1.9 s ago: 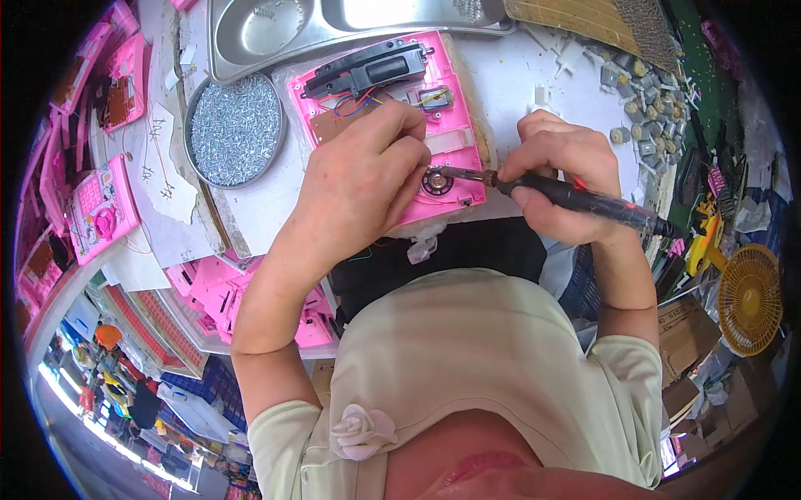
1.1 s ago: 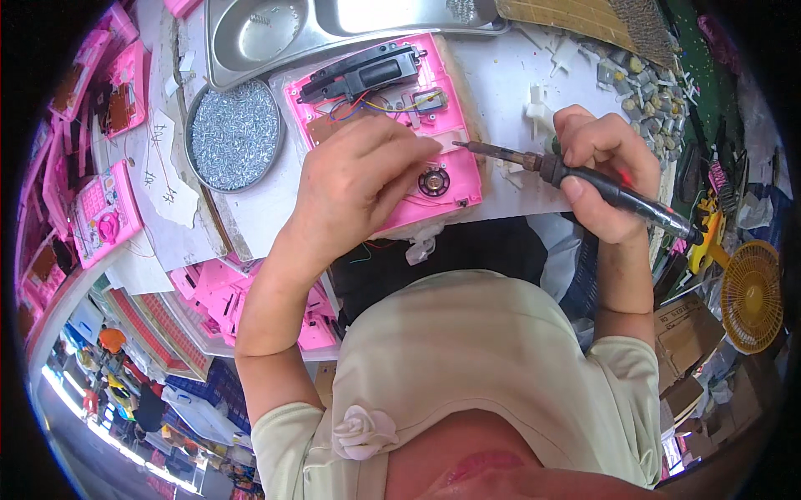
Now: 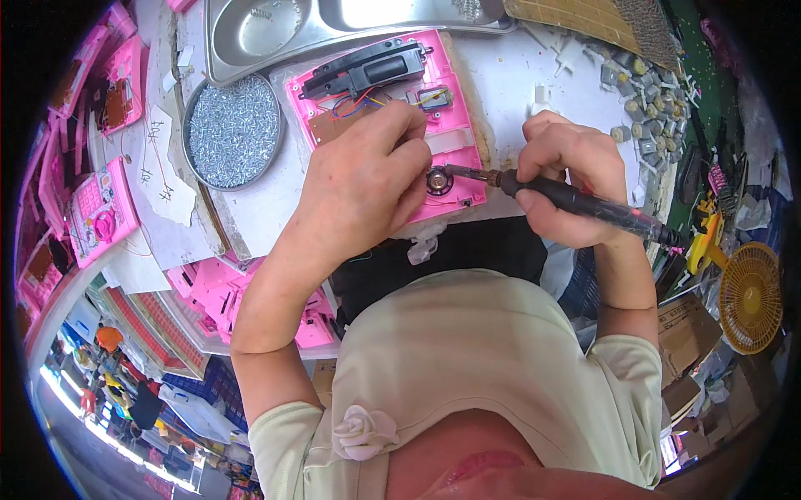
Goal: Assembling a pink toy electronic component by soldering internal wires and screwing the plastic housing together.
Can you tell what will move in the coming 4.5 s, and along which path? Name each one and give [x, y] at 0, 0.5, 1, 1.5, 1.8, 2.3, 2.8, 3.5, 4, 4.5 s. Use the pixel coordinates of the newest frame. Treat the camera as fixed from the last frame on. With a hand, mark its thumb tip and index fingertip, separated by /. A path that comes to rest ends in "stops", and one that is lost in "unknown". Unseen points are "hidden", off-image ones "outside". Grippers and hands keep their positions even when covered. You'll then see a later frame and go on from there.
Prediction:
black soldering iron: [567, 196] [573, 211] [581, 226] [578, 205] [599, 208] [731, 260] [733, 238] [721, 199] [730, 227] [640, 220]
left hand: [415, 174]/[418, 159] [415, 171]/[418, 156] [413, 171]/[418, 157] [413, 172]/[418, 156] [414, 171]/[422, 155] [402, 169]/[407, 154] [397, 171]/[401, 157] [418, 166]/[424, 154] [420, 156]/[422, 147] [415, 168]/[419, 155]
right hand: [525, 193]/[524, 172] [538, 202]/[539, 185] [526, 206]/[529, 190] [515, 192]/[521, 171] [538, 188]/[546, 167] [732, 259]/[733, 258] [734, 230]/[732, 231] [661, 189]/[665, 179] [734, 248]/[730, 236] [680, 250]/[663, 224]

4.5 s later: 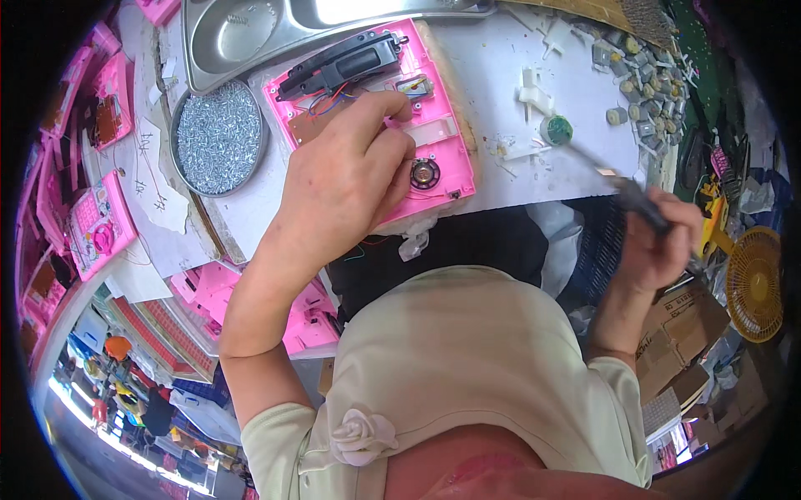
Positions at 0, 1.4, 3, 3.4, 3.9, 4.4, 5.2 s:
black soldering iron: [641, 205] [727, 236] [730, 187] stops
left hand: [400, 161]/[402, 148] [395, 161]/[397, 146] [379, 168]/[378, 150] [375, 171]/[372, 155] [380, 181]/[397, 155] stops
right hand: [685, 236]/[667, 209] [740, 263]/[731, 239] [428, 185]/[442, 171] [432, 182]/[439, 171] [430, 182]/[444, 178] [431, 179]/[445, 178] [425, 186]/[443, 175]

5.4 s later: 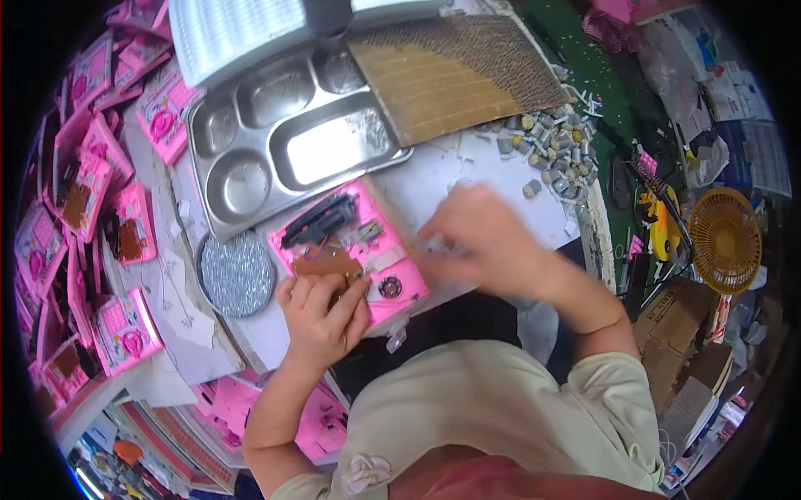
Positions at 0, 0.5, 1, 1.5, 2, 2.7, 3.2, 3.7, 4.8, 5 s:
pink plastic back cover: hidden hidden hidden hidden hidden hidden outside [627, 20] [331, 260] [349, 281]
left hand: [359, 296]/[366, 278] [353, 288]/[357, 273] [361, 257]/[363, 233] [366, 256]/[359, 236] [366, 256]/[368, 231] [367, 231]/[370, 214] [354, 243]/[360, 229] [367, 205]/[368, 186] [341, 269]/[308, 222] [344, 292]/[291, 245]
right hand: [428, 264]/[430, 244] [378, 229]/[395, 220] [387, 219]/[401, 209] [381, 216]/[392, 204] [393, 211]/[403, 209] [409, 211]/[411, 202] outside [643, 45]/[642, 43] [433, 238]/[430, 177] [430, 273]/[425, 226]

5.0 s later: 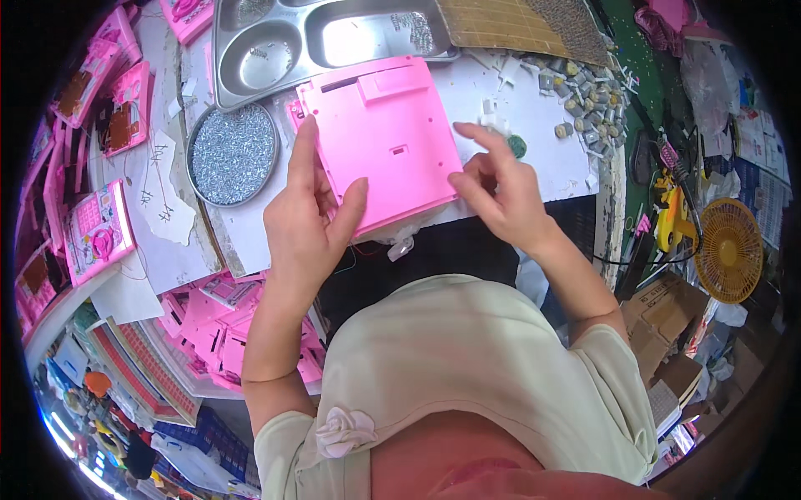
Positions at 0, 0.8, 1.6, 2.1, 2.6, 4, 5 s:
left hand: [355, 184]/[307, 121] [345, 199]/[307, 160] [353, 237]/[329, 203] [240, 173]/[234, 170] [217, 165]/[212, 165] [314, 120]/[296, 126] [253, 192]/[250, 202]
right hand: [452, 180]/[457, 129] [435, 196]/[417, 143] [441, 194]/[416, 142] [387, 160]/[388, 146] [236, 124]/[237, 113] [397, 65]/[411, 58] [246, 118]/[244, 115]

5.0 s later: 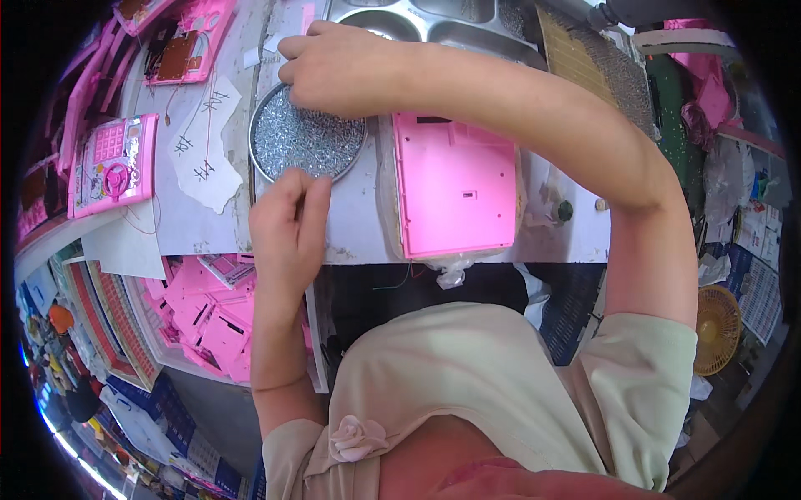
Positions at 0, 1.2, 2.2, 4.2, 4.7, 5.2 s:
gray electric screwdriver: hidden hidden hidden [628, 319] [646, 270] [684, 166]
left hand: [323, 183]/[315, 192] [470, 225]/[487, 212] [285, 154]/[285, 139] [455, 204]/[441, 207] [457, 207]/[441, 211] [457, 211]/[443, 213]
right hand: [327, 100]/[324, 96] [505, 191]/[502, 173] unknown

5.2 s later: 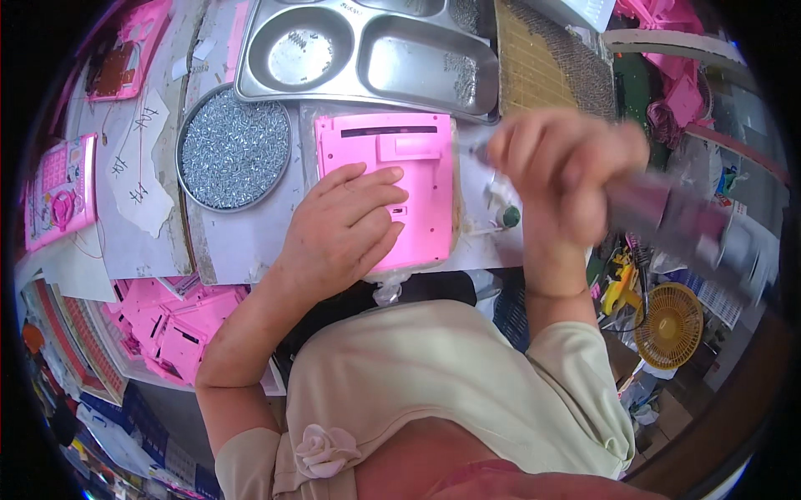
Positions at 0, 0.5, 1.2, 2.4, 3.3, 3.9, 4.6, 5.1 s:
gray electric screwdriver: [651, 206] [604, 98] [508, 258] [439, 89] [380, 331] [454, 306] [434, 393] [432, 381]
left hand: [391, 225]/[375, 229] [394, 227]/[382, 229] [344, 204]/[331, 184] [247, 158]/[238, 158] [291, 223]/[278, 226] [311, 242]/[300, 242] [337, 262]/[332, 251] [333, 263]/[355, 233]
right hand: [578, 199]/[570, 185] [477, 100]/[489, 85] [442, 340]/[414, 237] [294, 160]/[305, 112] [292, 333]/[281, 247] [311, 285]/[322, 279] [339, 376]/[342, 335] [321, 349]/[333, 340]

